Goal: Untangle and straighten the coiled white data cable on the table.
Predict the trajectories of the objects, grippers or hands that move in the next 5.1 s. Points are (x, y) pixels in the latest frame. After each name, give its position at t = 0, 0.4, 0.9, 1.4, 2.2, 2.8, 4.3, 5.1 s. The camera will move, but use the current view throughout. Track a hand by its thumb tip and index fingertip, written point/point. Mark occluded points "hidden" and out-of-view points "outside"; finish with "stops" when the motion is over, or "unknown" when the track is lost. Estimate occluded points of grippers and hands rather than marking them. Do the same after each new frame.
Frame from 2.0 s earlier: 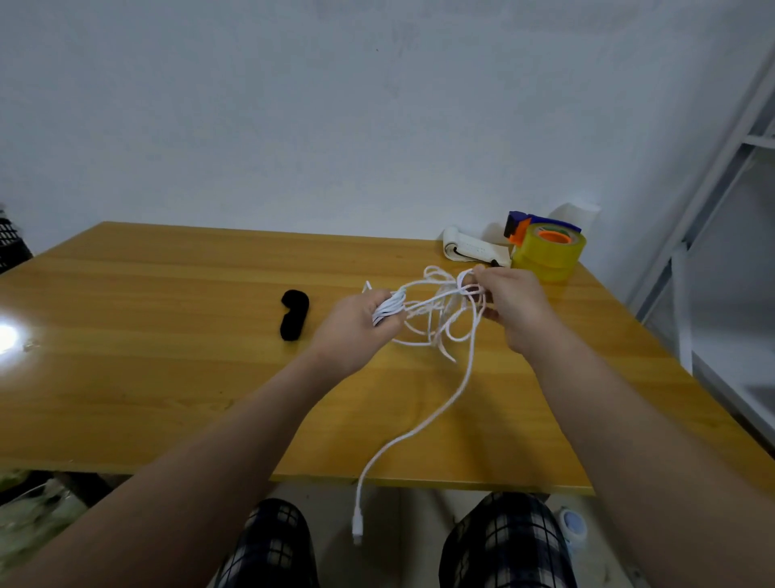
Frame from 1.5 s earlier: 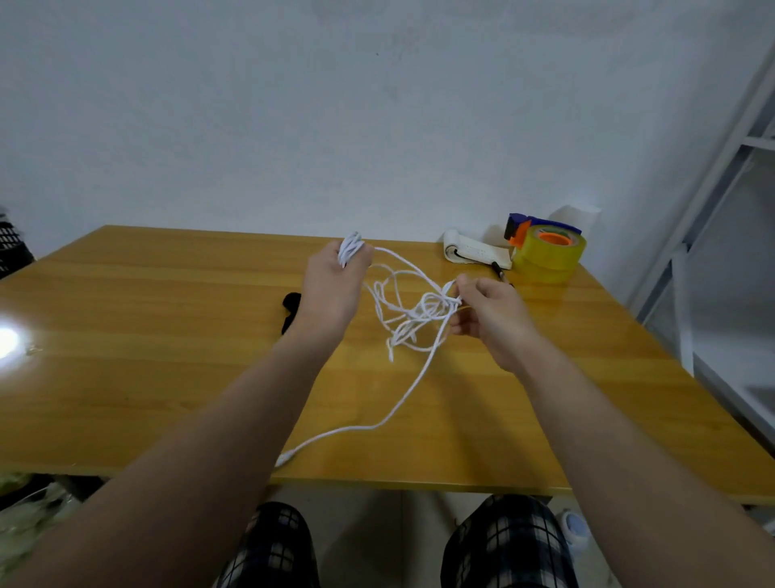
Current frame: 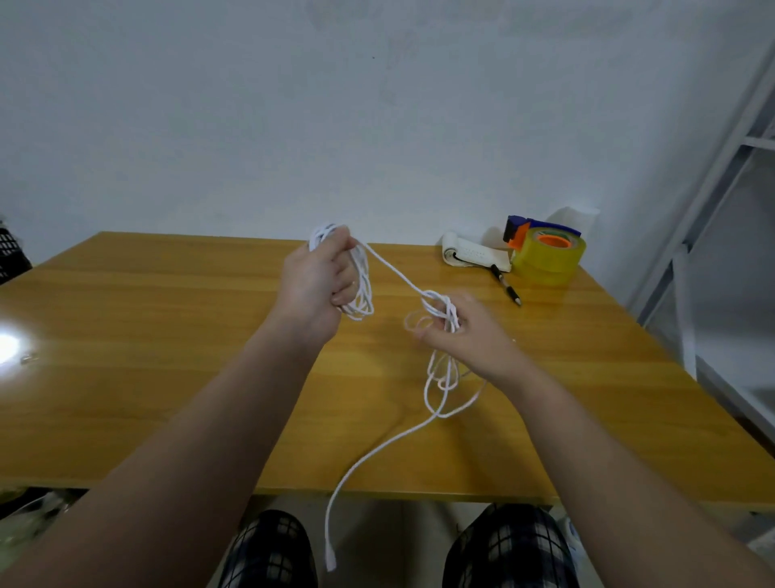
white data cable: (426, 298) (416, 298) (397, 333) (408, 313) (420, 334) (420, 347) (404, 352) (418, 306)
left hand: (349, 229)/(353, 248) (297, 273)/(294, 281) (357, 254)/(366, 271) (314, 260)/(321, 274) (363, 293)/(360, 311) (372, 334)/(356, 345) (407, 325)/(393, 354) (316, 273)/(313, 295)
right hand: (412, 329)/(430, 335) (522, 279)/(508, 283) (432, 320)/(422, 280) (433, 297)/(441, 297) (434, 279)/(426, 297) (432, 281)/(426, 299) (422, 279)/(417, 284) (482, 333)/(463, 317)

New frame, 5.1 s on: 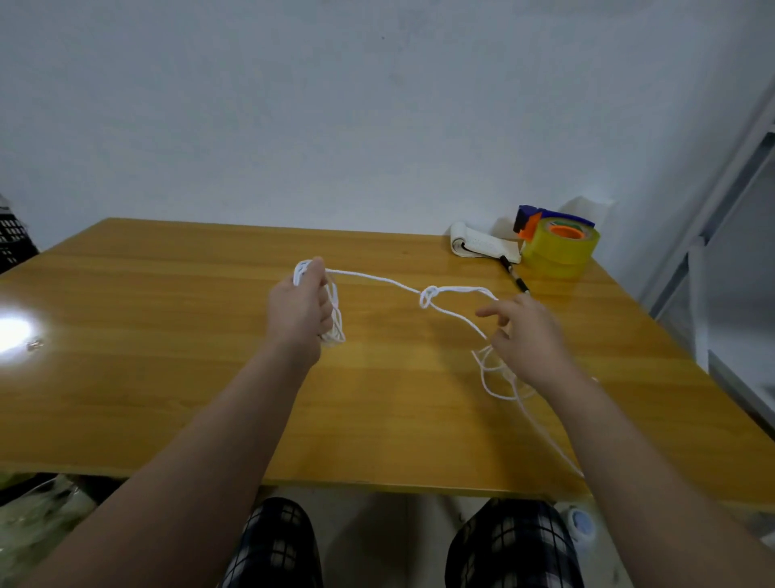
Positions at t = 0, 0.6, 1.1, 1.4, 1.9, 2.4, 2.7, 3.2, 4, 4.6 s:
white data cable: (426, 297) (423, 316) (419, 339) (437, 330) (420, 328) (391, 340) (383, 333) (386, 310) (391, 303) (405, 317)
left hand: (322, 262)/(320, 284) (417, 304)/(405, 313) (415, 321)/(403, 331) (402, 332)/(393, 346) (362, 294)/(351, 319) (381, 266)/(352, 306) (379, 318)/(361, 331) (356, 248)/(367, 253) (391, 245)/(386, 249) (416, 294)/(410, 307)
right hand: (492, 326)/(472, 309) (421, 300)/(452, 271) (429, 292)/(421, 298) (504, 276)/(504, 286) (519, 308)/(530, 315) (383, 314)/(384, 316) (489, 258)/(483, 294) (423, 378)/(422, 362) (400, 368)/(383, 367) (412, 310)/(421, 295)

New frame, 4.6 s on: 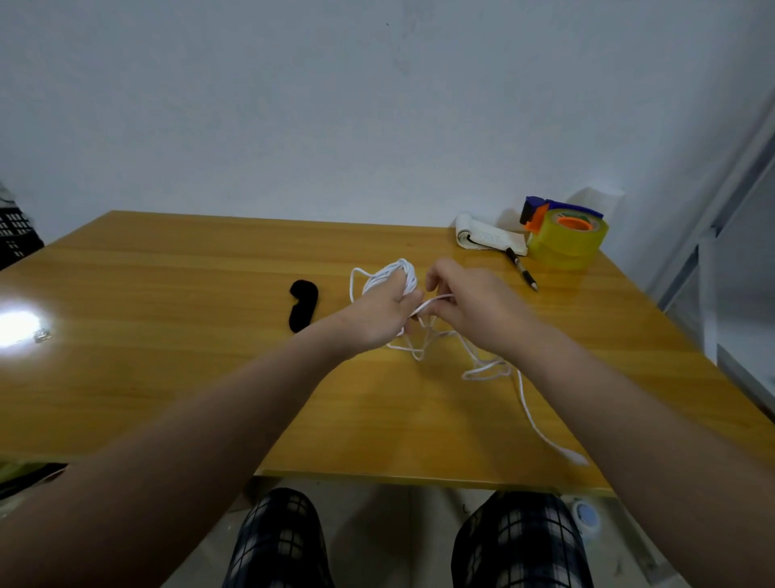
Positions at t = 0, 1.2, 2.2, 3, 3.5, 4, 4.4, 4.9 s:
white data cable: (412, 309) (415, 335) (424, 355) (417, 315) (425, 307) (400, 322) (423, 352) (437, 354)
left hand: (422, 286)/(416, 300) (411, 256)/(385, 299) (404, 268)/(403, 298) (380, 233)/(387, 250) (392, 235)/(405, 243) (387, 258)/(381, 254) (462, 279)/(472, 326) (422, 251)/(404, 304)
right hand: (418, 302)/(428, 287) (404, 292)/(404, 245) (399, 273)/(431, 314) (432, 281)/(425, 306) (446, 337)/(423, 328) (426, 324)/(405, 320) (440, 287)/(470, 291) (423, 317)/(422, 324)

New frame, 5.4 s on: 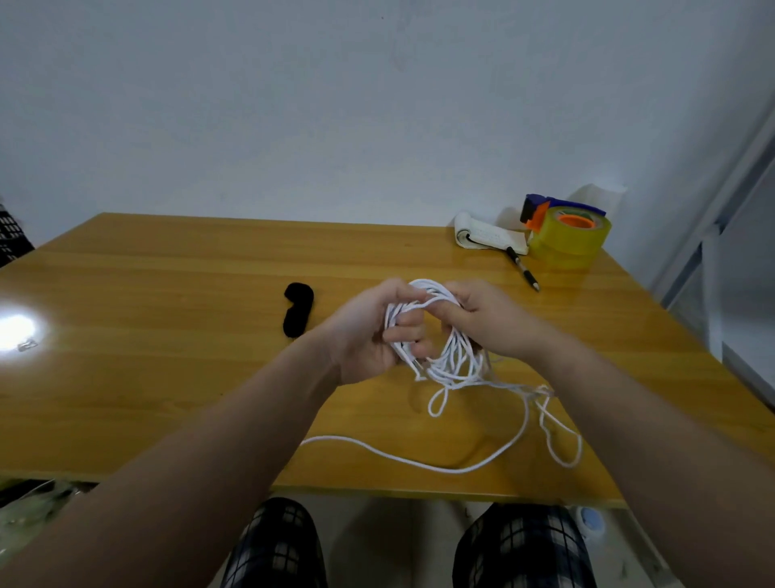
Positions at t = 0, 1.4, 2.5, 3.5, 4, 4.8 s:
white data cable: (448, 358) (391, 287) (409, 296) (368, 273) (377, 281) (410, 290)
left hand: (429, 294)/(427, 315) (371, 232)/(386, 239) (443, 305)/(391, 314) (346, 207)/(356, 205) (386, 209)/(387, 212) (439, 287)/(387, 300)
right hand: (422, 300)/(426, 318) (404, 362)/(409, 359) (440, 292)/(485, 284) (440, 322)/(440, 323) (387, 341)/(381, 334) (438, 291)/(440, 260)

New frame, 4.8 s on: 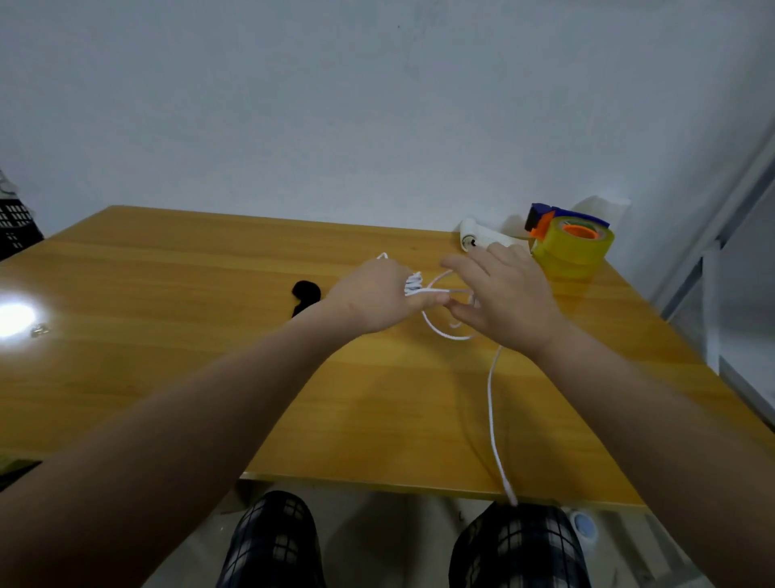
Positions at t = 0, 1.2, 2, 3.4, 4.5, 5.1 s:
white data cable: (418, 291) (392, 317) (354, 269) (408, 292) (396, 300) (417, 321)
left hand: (447, 290)/(395, 300) (407, 251)/(383, 282) (316, 189)/(342, 215) (443, 300)/(399, 309) (374, 233)/(392, 280) (414, 245)/(407, 281)
right hand: (445, 293)/(448, 263) (395, 303)/(396, 269) (512, 303)/(497, 316) (426, 286)/(480, 293) (509, 305)/(491, 320) (428, 334)/(411, 284)

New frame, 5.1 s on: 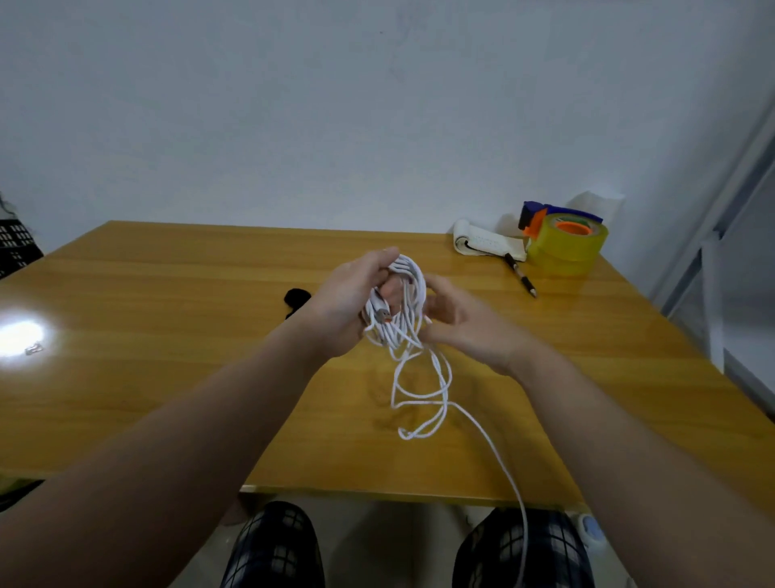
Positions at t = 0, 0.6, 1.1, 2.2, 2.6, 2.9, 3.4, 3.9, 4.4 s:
white data cable: (403, 325) (384, 322) (346, 272) (396, 304) (387, 305) (398, 329) (383, 351) (378, 332) (371, 325)
left hand: (397, 249)/(390, 286) (374, 255)/(349, 285) (316, 208)/(327, 215) (418, 306)/(374, 317) (369, 311)/(332, 334) (311, 302)/(292, 337) (385, 322)/(369, 339) (384, 328)/(352, 333) (387, 329)/(354, 328)
right hand: (416, 338)/(397, 288) (452, 242)/(447, 269) (427, 366)/(423, 364) (431, 293)/(419, 291) (502, 279)/(486, 287) (486, 276)/(477, 284) (352, 321)/(370, 298) (364, 340)/(391, 349) (381, 314)/(378, 313)

